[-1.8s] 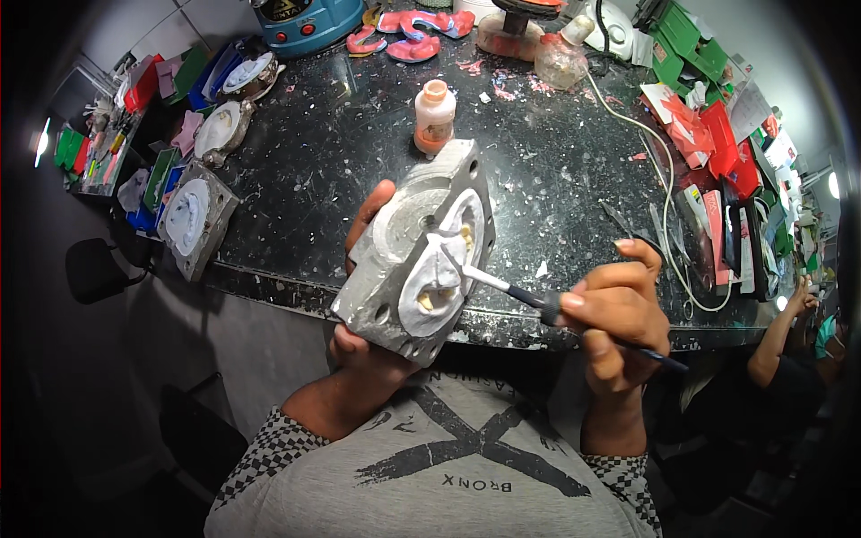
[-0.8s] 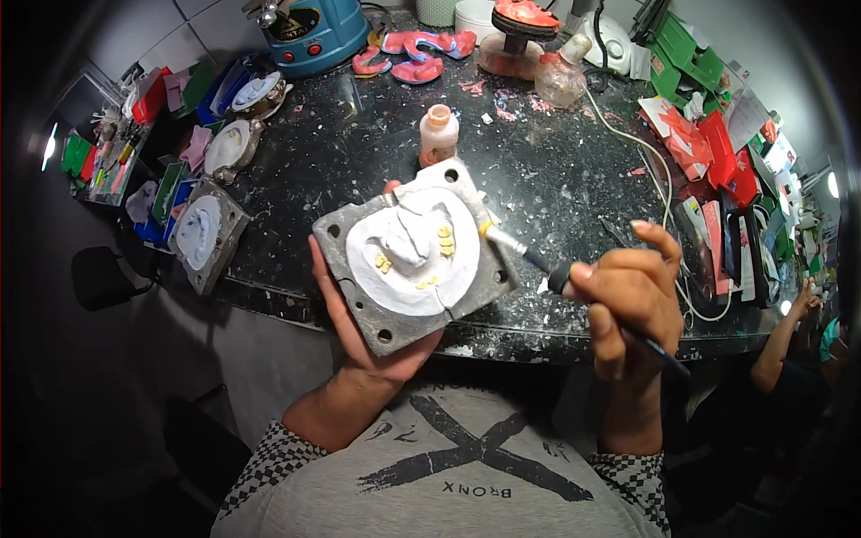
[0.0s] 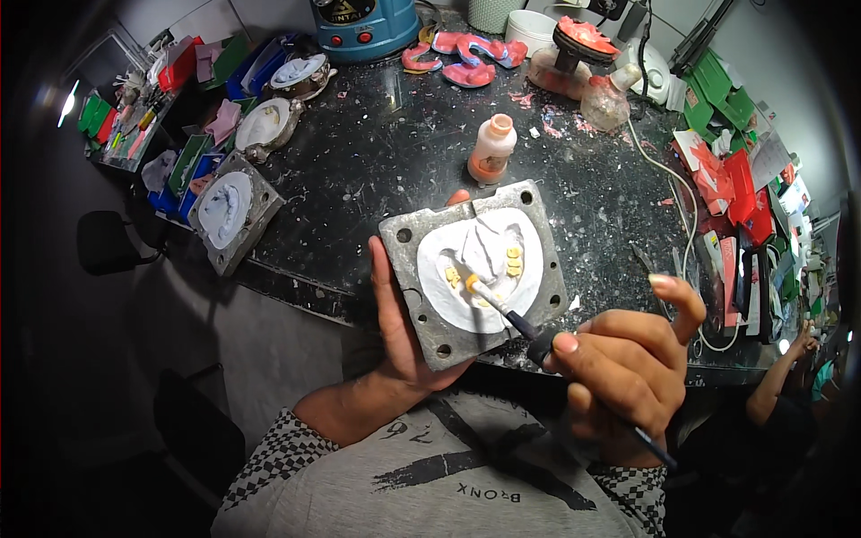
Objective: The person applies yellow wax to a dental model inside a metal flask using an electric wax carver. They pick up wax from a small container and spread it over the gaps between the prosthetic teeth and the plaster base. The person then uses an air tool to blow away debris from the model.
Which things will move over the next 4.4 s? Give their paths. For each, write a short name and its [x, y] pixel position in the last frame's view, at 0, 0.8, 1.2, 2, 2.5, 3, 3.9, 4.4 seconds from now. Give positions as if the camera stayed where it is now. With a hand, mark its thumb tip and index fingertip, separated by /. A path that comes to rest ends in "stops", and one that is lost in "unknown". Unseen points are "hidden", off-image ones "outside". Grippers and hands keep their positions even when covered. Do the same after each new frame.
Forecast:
square metal dental flask with white plaster mold: [475, 272] [473, 269] [478, 264] [447, 356] [392, 419] [421, 369] [413, 364] [410, 372]
black-handled brush: [549, 352] [639, 161] [547, 65] [529, 94] hidden hidden hidden hidden
metal air blow gun with long nozzle: hidden hidden hidden hidden [664, 391] [544, 458] [434, 434] [433, 441]
left hand: [365, 240]/[460, 195] [371, 231]/[467, 197] [383, 223]/[477, 201] [416, 305]/[505, 279] [359, 396]/[397, 386] [393, 343]/[441, 343] [384, 339]/[424, 337] [381, 348]/[421, 345]
right hand: [551, 373]/[555, 334] [694, 162]/[657, 132] [543, 39]/[553, 57] [697, 427]/[702, 420] [671, 401]/[672, 392] [541, 472]/[551, 455] [432, 444]/[439, 430] [429, 452]/[437, 437]

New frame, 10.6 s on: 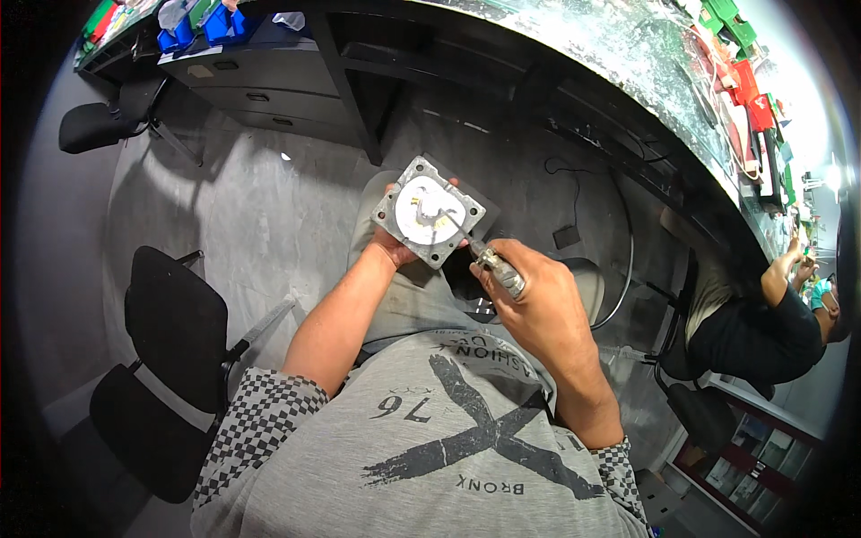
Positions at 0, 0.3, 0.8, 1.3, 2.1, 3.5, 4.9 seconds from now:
metal air blow gun with long nozzle: [490, 260] [489, 261] [486, 252] [478, 246] [469, 247] [482, 249] [499, 251]
right hand: [483, 275]/[492, 256] [479, 278]/[490, 258] [481, 264]/[491, 250] [472, 259]/[484, 246] [468, 258]/[477, 242] [477, 259]/[487, 249] [491, 267]/[499, 255]

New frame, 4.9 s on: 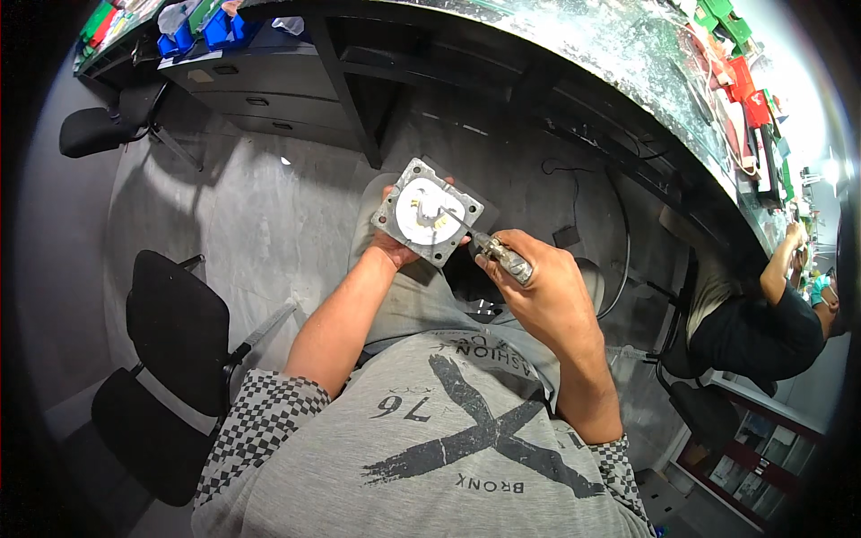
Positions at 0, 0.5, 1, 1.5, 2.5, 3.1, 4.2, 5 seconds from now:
metal air blow gun with long nozzle: [496, 249] [487, 255] [463, 260] [456, 243] [469, 247] [475, 254] [466, 266] [463, 261]
left hand: [389, 182]/[436, 171] [392, 180]/[439, 172] [392, 179]/[438, 171] [384, 179]/[436, 171] [390, 178]/[441, 173] [396, 178]/[441, 172] [403, 180]/[450, 187] [401, 180]/[448, 184]
right hand: [488, 266]/[496, 254] [478, 268]/[491, 251] [461, 276]/[471, 259] [455, 260]/[465, 242] [470, 258]/[480, 243] [472, 269]/[484, 257] [461, 284]/[473, 272] [458, 279]/[467, 262]

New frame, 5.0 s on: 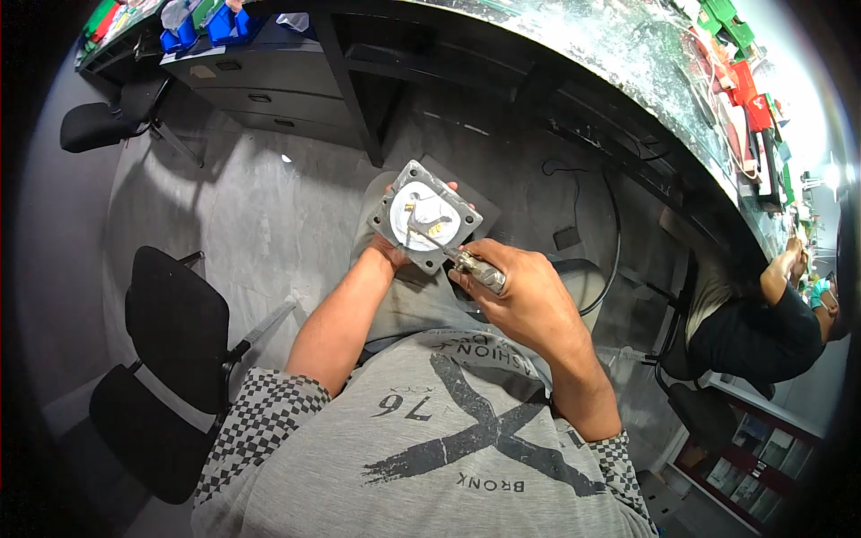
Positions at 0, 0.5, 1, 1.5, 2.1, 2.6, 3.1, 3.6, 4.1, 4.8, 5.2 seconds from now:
metal air blow gun with long nozzle: [467, 261] [467, 261] [487, 248] [503, 243] [513, 252] [509, 247] [503, 252] [499, 251] [491, 254] [493, 258] [495, 260]
left hand: [405, 179]/[451, 184] [402, 179]/[452, 183] [393, 175]/[444, 172] [396, 180]/[441, 172] [389, 177]/[432, 168] [400, 178]/[448, 176] [399, 179]/[445, 175] [402, 181]/[448, 178] [402, 184]/[448, 180] stops
right hand: [462, 279]/[470, 262] [460, 277]/[469, 259] [477, 266]/[486, 247] [491, 258]/[502, 245] [505, 262]/[518, 250] [499, 259]/[510, 246] [496, 263]/[508, 253] [495, 263]/[507, 256] [488, 266]/[501, 260] stops

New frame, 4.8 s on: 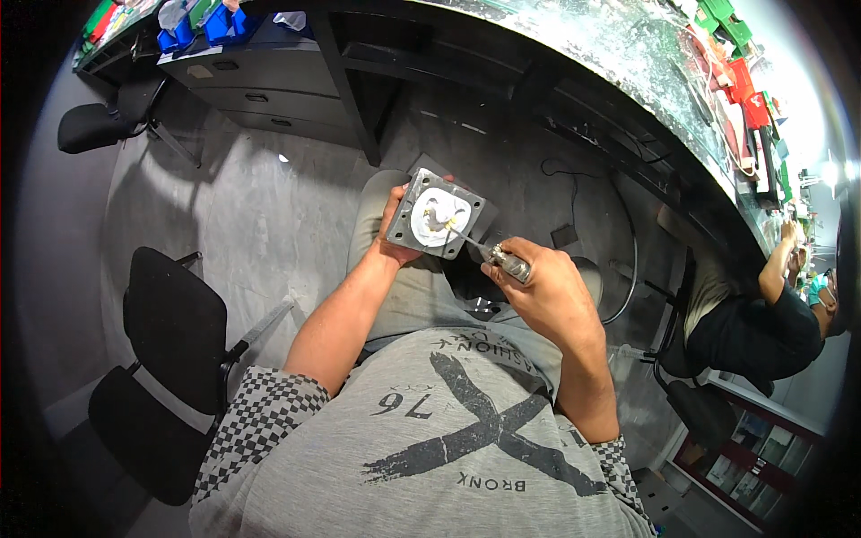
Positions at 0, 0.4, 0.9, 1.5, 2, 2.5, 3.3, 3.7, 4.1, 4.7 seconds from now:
square metal dental flask with white plaster mold: [436, 214] [437, 216] [433, 215] [418, 214] [392, 216] [369, 230] [362, 224] [347, 224] [359, 221] [369, 249]
metal air blow gun with long nozzle: [496, 256] [499, 257] [578, 262] [594, 281] [616, 292] [640, 287] [645, 160] hidden hidden hidden
left hand: [405, 183]/[452, 179] [407, 183]/[455, 181] [396, 180]/[451, 178] [379, 180]/[431, 174] [361, 186]/[403, 170] [338, 207]/[374, 176] [328, 197]/[369, 171] [317, 194]/[358, 170] [321, 198]/[354, 171] [326, 229]/[366, 203]
right hand: [489, 271]/[504, 265] [491, 269]/[503, 262] [564, 275]/[570, 268] [579, 290]/[584, 279] [602, 300]/[608, 287] [629, 289]/[634, 274] [626, 149]/[639, 152] [505, 278]/[502, 281] [478, 311]/[483, 316] [471, 331]/[473, 331]

